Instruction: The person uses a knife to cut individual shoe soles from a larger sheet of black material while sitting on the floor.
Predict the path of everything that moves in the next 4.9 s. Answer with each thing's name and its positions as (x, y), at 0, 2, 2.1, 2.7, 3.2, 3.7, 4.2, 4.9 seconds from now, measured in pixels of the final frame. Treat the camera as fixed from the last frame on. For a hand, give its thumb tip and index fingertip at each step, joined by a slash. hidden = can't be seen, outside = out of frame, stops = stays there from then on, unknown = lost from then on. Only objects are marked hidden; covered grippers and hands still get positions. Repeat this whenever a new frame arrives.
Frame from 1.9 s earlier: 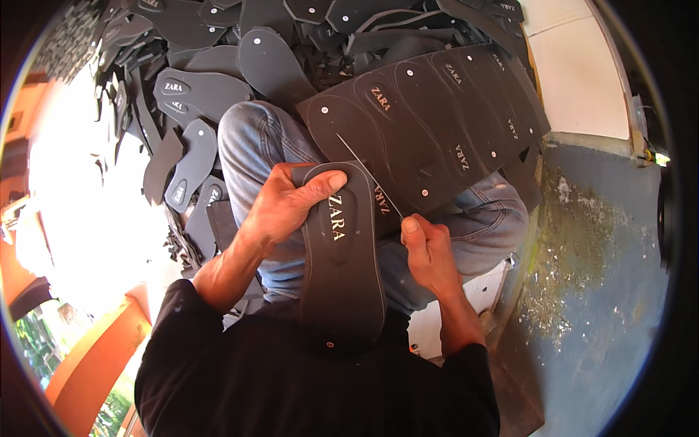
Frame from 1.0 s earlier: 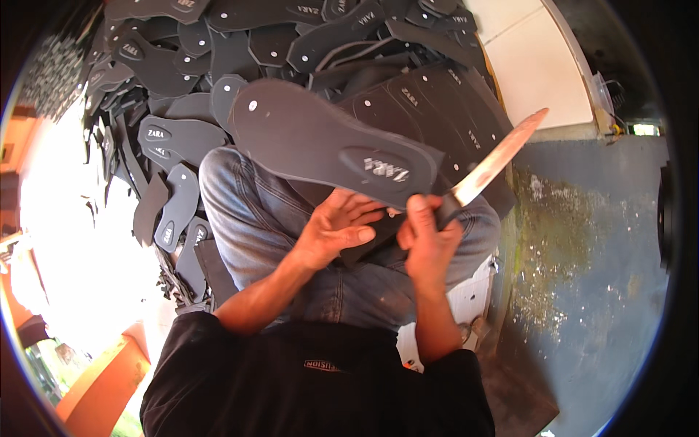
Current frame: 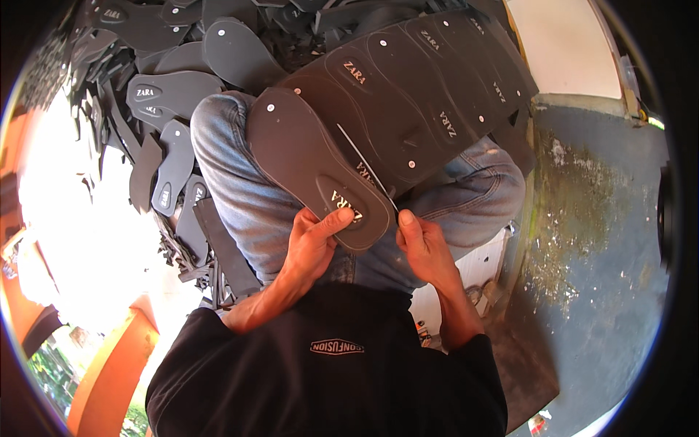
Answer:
knife with black handle: (377, 184) (399, 251) (399, 251) (392, 237) (384, 222) (376, 208) (368, 194) (355, 162)
black sheet printed with sole outlines: (404, 104) (391, 126) (391, 126) (387, 125) (386, 125) stops
left hand: (347, 209)/(354, 199) (338, 180)/(351, 186) (338, 180)/(351, 187) (341, 190)/(351, 195) (341, 187)/(351, 200) (342, 189)/(351, 205) (342, 190)/(352, 211) (342, 191)/(352, 217)
right hand: (408, 214)/(405, 244) (414, 278)/(405, 296) (414, 278)/(405, 294) (407, 265)/(400, 273) (400, 251)/(397, 262) (393, 238)/(390, 251) (388, 226)/(387, 249) (362, 224)/(360, 219)

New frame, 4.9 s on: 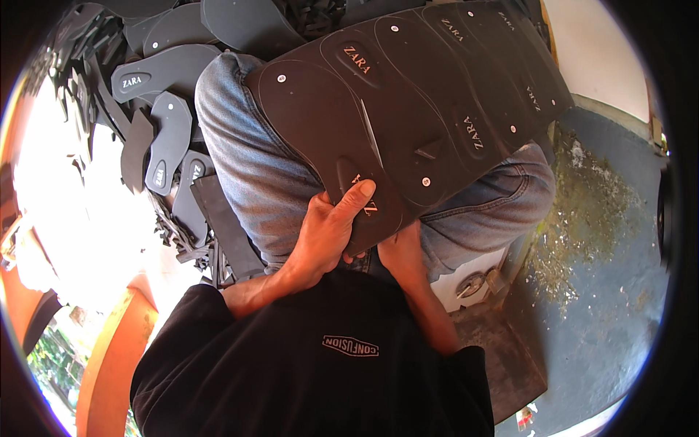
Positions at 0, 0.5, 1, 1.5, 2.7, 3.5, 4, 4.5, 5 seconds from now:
knife with black handle: (376, 142) (370, 125) (366, 109) (361, 98) (341, 73) (310, 38) (430, 115) (410, 200) (413, 189)
black sheet printed with sole outlines: (416, 110) (415, 111) (415, 110) (414, 110) (411, 109) (484, 80) stops
black ZARA shoe sole: hidden hidden hidden hidden hidden (282, 183) (323, 222) (328, 230) (339, 233)
left hand: (366, 180)/(373, 208) (367, 178)/(372, 205) (366, 179)/(371, 207) (367, 180)/(372, 212) (365, 183)/(371, 212) (293, 259)/(302, 251) (320, 142)/(332, 149) (334, 159)/(339, 164) (365, 175)/(362, 174)
right hand: (381, 212)/(377, 205) (356, 203)/(365, 179) (359, 200)/(369, 176) (369, 189)/(376, 167) (388, 156)/(395, 142) (327, 68)/(307, 106) (425, 181)/(405, 196) (427, 233)/(424, 239) (431, 224)/(429, 231)

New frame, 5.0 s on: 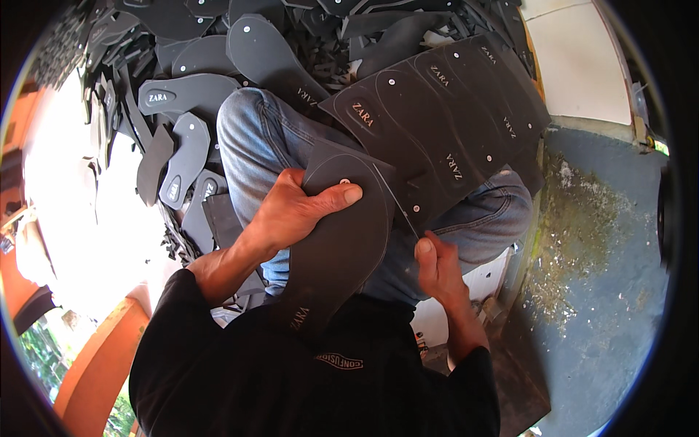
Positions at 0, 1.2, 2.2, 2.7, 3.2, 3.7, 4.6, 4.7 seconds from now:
knife with black handle: (402, 210) (462, 162) (447, 114) (438, 207) (442, 140) (411, 204) (411, 95) (452, 84)
black ZARA shoe sole: (333, 240) (375, 120) (361, 146) (357, 154) (347, 176) (321, 208) (342, 240) (350, 227)
left hand: (355, 189)/(354, 192) (415, 127)/(426, 148) (400, 166)/(406, 174) (390, 181)/(397, 186) (373, 215)/(381, 211) (290, 127)/(302, 131) (367, 153)/(371, 164) (361, 131)/(373, 144)
right hand: (418, 240)/(418, 249) (464, 203)/(457, 219) (453, 166)/(441, 185) (444, 243)/(435, 259) (449, 188)/(426, 214) (403, 244)/(401, 258) (407, 155)/(394, 181) (416, 143)/(410, 159)

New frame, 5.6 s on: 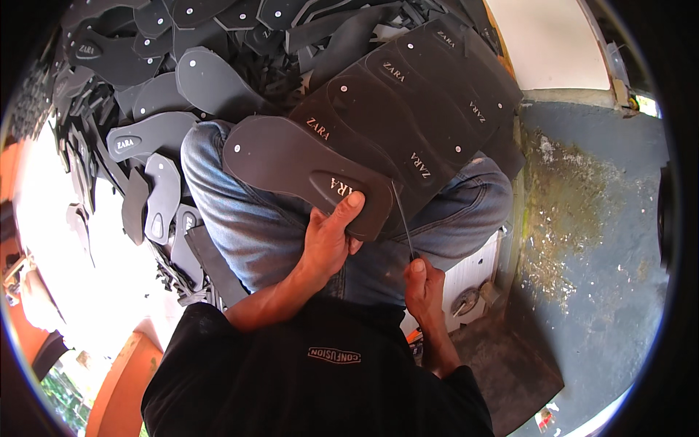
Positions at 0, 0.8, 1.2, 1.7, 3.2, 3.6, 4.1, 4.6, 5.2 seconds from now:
knife with black handle: (405, 227) (407, 174) (415, 178) (381, 152) (497, 186) (475, 174) (386, 120) (382, 103) (396, 115)
black sheet printed with sole outlines: (410, 115) (410, 115) (410, 115) (410, 115) outside (331, 56) stops
black ZARA shoe sole: (308, 173) (295, 186) hidden hidden hidden hidden hidden hidden hidden
left hand: (355, 194)/(365, 193) (348, 230)/(351, 220) (122, 42)/(140, 37) (195, 284)/(193, 283) outside (187, 164)/(190, 153) (180, 286)/(180, 282) (218, 282)/(215, 280) (250, 271)/(215, 266)
right hand: (417, 261)/(409, 274) (415, 212)/(408, 246) (414, 216)/(398, 236) (380, 195)/(378, 205) (465, 204)/(460, 207) (451, 188)/(444, 195) (367, 138)/(365, 134) (350, 124)/(356, 118) (362, 127)/(367, 122)

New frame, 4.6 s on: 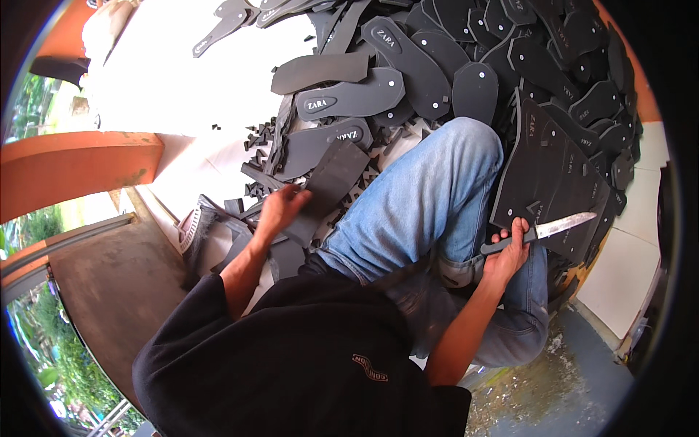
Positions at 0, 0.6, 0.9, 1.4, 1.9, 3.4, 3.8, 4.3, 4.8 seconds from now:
knife with black handle: (543, 231) (543, 244) (546, 243) (559, 285) hidden hidden hidden hidden (583, 319)
black sheet printed with sole outlines: (552, 180) (552, 180) (552, 180) (570, 195) (648, 241) (582, 168) (568, 166) stops
rectangular black offcut strip: (330, 186) (335, 189) (346, 191) (252, 158) hidden hidden (269, 137) stops
black ZARA shoe sole: (352, 96) (352, 96) (352, 96) (352, 96) (352, 96) (352, 96) (352, 96) (352, 96) (350, 73)
left hand: (302, 193)/(295, 188) (333, 215)/(317, 181) (335, 209)/(325, 183) (244, 171)/(233, 158) (261, 110)/(255, 99) (572, 99)/(568, 107) (400, 69)/(399, 66) (326, 218)/(327, 197) (352, 99)/(356, 61)
right hand: (519, 220)/(522, 221) (525, 230)/(527, 230) (525, 230)/(528, 230) (555, 272)/(557, 267) unknown

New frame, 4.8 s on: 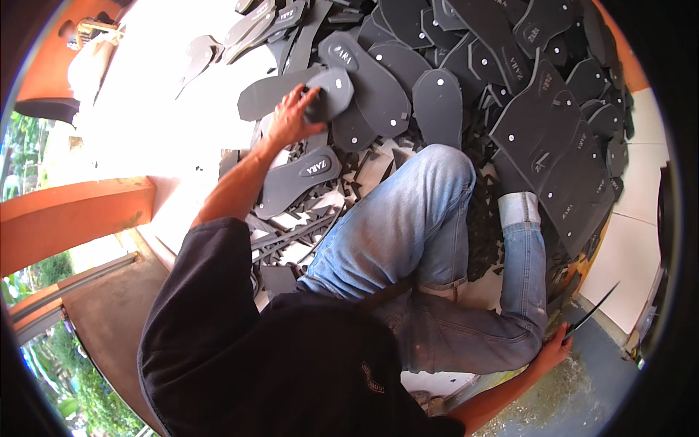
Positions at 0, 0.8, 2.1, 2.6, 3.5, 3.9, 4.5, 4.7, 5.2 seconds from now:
knife with black handle: (584, 319) (580, 270) (569, 271) (586, 296) (577, 288) stops
black sheet printed with sole outlines: (557, 155) (557, 155) (576, 160) (617, 162) (554, 179) stops
black ZARA shoe sole: (309, 105) (313, 119) (313, 119) (313, 119) (313, 119) (313, 119) (313, 119) (313, 119) (275, 122)
black ZARA shoe sole: (438, 109) (438, 109) (438, 109) (420, 125) (388, 154) (371, 113) (432, 93) stops
black ZARA shoe sole: (369, 83) (369, 83) (369, 83) (369, 83) (369, 83) (369, 83) (340, 69) (372, 62) (372, 62)
black ZARA shoe sole: (354, 127) (354, 127) (354, 127) (354, 127) (354, 127) (354, 127) (354, 127) (355, 97) (358, 112)
left hand: (320, 127)/(318, 88) (230, 243)/(229, 241) (565, 131)/(557, 113) (639, 126)/(640, 120) (341, 155)/(346, 136) (313, 113)/(313, 110) (328, 125)/(309, 108) (373, 135)/(368, 110) (292, 137)/(275, 99)
right hand: (566, 324)/(564, 325) (560, 298)/(561, 299) (553, 295)/(555, 297) (566, 307)/(559, 308) (561, 302)/(557, 304) stops

